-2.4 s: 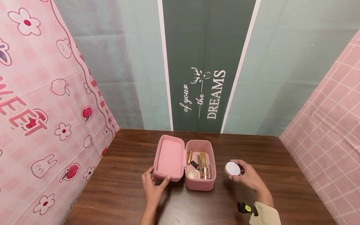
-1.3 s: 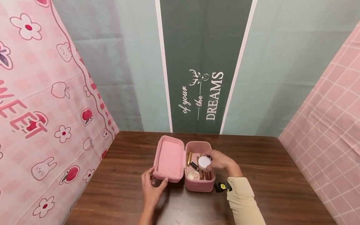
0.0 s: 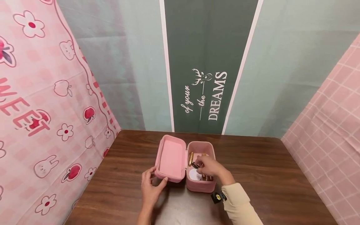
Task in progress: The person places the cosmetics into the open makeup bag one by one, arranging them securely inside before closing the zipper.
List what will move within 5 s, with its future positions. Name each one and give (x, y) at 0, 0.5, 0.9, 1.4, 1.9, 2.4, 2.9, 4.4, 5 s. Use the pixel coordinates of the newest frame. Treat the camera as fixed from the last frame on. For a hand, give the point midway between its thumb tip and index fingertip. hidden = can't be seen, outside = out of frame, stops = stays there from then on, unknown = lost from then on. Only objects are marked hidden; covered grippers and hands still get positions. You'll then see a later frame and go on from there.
pink makeup case with silver handle: (195, 167) (195, 166) (195, 167) (195, 167) (195, 166) (196, 166) (197, 165) (202, 164) (201, 163)
left hand: (164, 175) (162, 175) (162, 175) (161, 174) (161, 174) (166, 169) (174, 164) (197, 176) (186, 174)
right hand: (201, 171) (208, 170) (214, 173) (216, 178) (217, 179) (220, 182) (221, 183) (220, 181) (220, 167)

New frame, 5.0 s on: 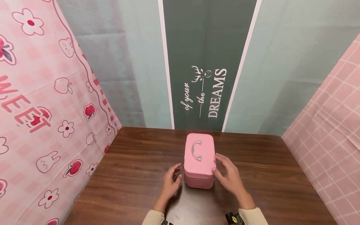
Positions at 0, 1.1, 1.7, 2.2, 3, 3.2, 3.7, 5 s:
left hand: (184, 171) (185, 173) (182, 176) (179, 177) (178, 175) (179, 172) (178, 171) (179, 176)
right hand: (218, 164) (199, 157) (198, 155) (198, 156) (195, 153) (195, 152) (196, 149) (195, 149)

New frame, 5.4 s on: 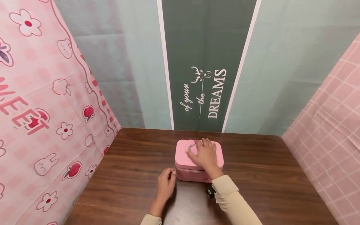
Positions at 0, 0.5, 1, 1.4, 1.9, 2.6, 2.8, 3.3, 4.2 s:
left hand: (177, 175) (176, 176) (175, 176) (175, 174) (179, 172) (179, 171) (179, 171) (179, 170) (184, 172)
right hand: (195, 147) (195, 148) (204, 148) (205, 147) (206, 148) (203, 151) (197, 154) (192, 158) (192, 152)

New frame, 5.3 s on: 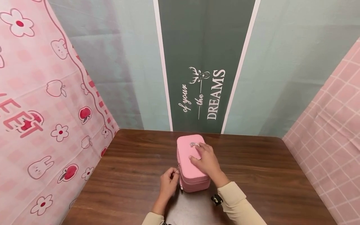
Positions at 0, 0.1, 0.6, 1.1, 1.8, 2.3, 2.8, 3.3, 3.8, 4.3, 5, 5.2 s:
left hand: (181, 175) (181, 177) (178, 178) (177, 177) (177, 177) (173, 181) (172, 183) (173, 180) (172, 179) (174, 179) stops
right hand: (197, 153) (197, 153) (196, 153) (193, 156) (190, 155) (193, 152) (193, 152) (188, 155) (188, 154) (191, 149) (193, 149) (194, 151)

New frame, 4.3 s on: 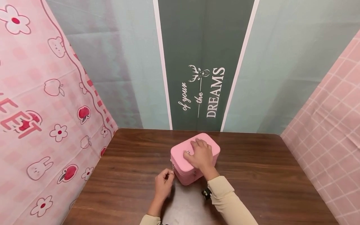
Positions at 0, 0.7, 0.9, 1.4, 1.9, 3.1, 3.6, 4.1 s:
left hand: (176, 177) (177, 180) (177, 179) (177, 179) (180, 178) (180, 177) (183, 175) (183, 174)
right hand: (191, 147) (194, 148) (194, 149) (196, 150) (197, 149) (202, 152) stops

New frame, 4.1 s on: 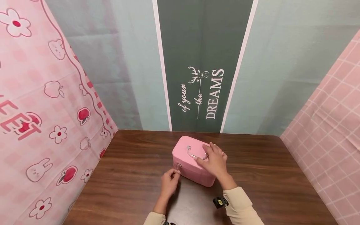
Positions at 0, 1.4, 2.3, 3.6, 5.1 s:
left hand: (183, 175) (180, 151) (184, 144) (188, 173) (177, 158)
right hand: (204, 153) (221, 157) (212, 173) (207, 145) (219, 158)

